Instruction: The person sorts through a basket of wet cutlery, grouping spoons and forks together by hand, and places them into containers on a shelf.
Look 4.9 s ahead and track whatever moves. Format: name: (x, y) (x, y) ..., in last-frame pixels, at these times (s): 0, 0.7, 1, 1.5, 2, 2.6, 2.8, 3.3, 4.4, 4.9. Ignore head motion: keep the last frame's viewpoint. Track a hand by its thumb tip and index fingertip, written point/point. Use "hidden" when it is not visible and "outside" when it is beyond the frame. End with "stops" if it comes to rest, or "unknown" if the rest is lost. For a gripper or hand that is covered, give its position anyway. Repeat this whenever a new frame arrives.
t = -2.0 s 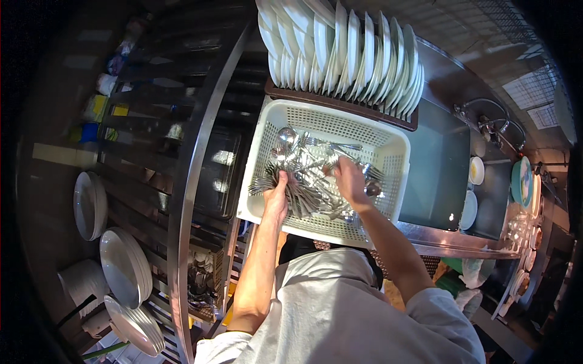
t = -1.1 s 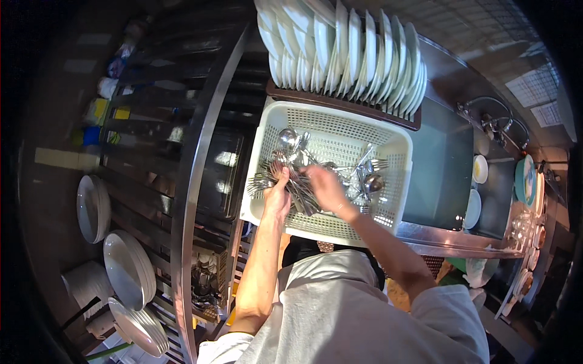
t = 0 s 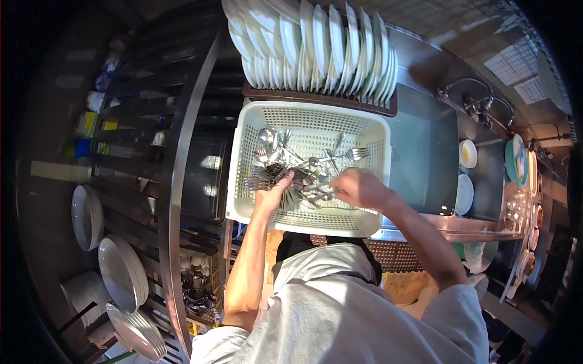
large bundle of steel forks: (275, 182) (269, 191) (265, 182) (258, 191) (254, 191) (270, 181) (271, 185) (283, 177) (393, 181) (411, 183)
left hand: (293, 171)/(290, 171) (278, 174)/(278, 173) (283, 165)/(283, 163) (264, 170)/(267, 170) (258, 174)/(255, 168) (293, 176)/(288, 165) (277, 165)/(276, 159) (286, 158)/(285, 154) (386, 161)/(383, 154) (393, 160)/(390, 155)
right hand: (339, 193)/(337, 183) (344, 197)/(353, 193) (345, 172)/(351, 172) (328, 201)/(332, 198) (316, 180)/(314, 175) (292, 159)/(301, 174) (286, 151)/(280, 165) (295, 180)/(299, 161) (387, 182)/(386, 178) (408, 181)/(401, 178)

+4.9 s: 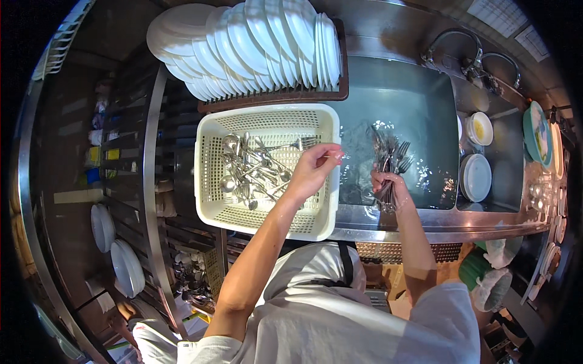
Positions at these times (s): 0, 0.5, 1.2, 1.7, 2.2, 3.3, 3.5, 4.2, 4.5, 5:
large bundle of steel forks: (388, 173) (317, 143) (292, 169) (288, 158) (272, 166) (294, 168) (259, 201) (224, 247) (234, 246) (229, 252)
left hand: (340, 152)/(343, 146) (317, 115)/(313, 96) (289, 147)/(265, 136) (230, 174)/(258, 162) (243, 171)/(253, 168) (221, 282)/(204, 282) (207, 281)/(202, 278) (198, 266)/(192, 263) (216, 274)/(208, 269) (196, 275)/(191, 273)
right hand: (382, 171)/(376, 168) (301, 141)/(300, 127) (286, 178)/(280, 165) (278, 143)/(280, 139) (255, 160)/(254, 155) (286, 146)/(286, 157) (248, 179)/(249, 185) (212, 240)/(215, 239) (221, 235)/(224, 236) (217, 251)/(219, 246)

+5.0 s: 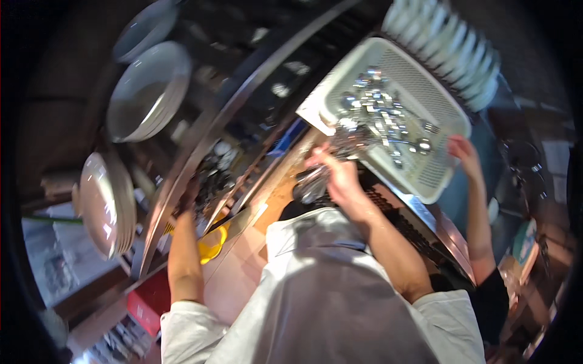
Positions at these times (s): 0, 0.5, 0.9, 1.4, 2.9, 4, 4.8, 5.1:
large bundle of steel forks: (333, 160) (345, 160) (338, 159) (319, 163) hidden hidden (207, 186) (207, 182)
left hand: (196, 167)/(190, 162) (204, 156)/(200, 152) (209, 159)/(208, 161) (204, 166)/(197, 157) (210, 172)/(202, 162) (213, 184)/(204, 173) (215, 181)/(206, 168) (224, 182)/(206, 163)
right hand: (318, 150)/(323, 146) (331, 148)/(333, 150) (323, 149)/(328, 149) (306, 152)/(310, 154) (214, 154)/(219, 142) (212, 183)/(209, 166) (207, 182)/(202, 165) (210, 170)/(209, 167)

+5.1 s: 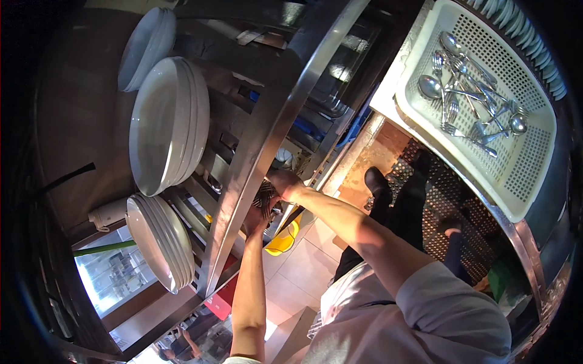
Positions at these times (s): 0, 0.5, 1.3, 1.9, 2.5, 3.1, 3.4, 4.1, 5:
left hand: (285, 196)/(260, 177) (274, 202)/(255, 185) (250, 181)/(241, 173) (239, 195)/(231, 190) (224, 191)/(232, 184) (272, 232)/(278, 235) (384, 187)/(382, 200) (468, 112)/(461, 111) (449, 57)/(446, 59)
right hand: (267, 181)/(266, 176) (260, 191)/(250, 169) (258, 185)/(253, 158) (259, 211)/(244, 176) (256, 177)/(247, 168) (343, 198)/(339, 178) (521, 189)/(522, 183) (520, 118)/(520, 109) (515, 119)/(512, 111)

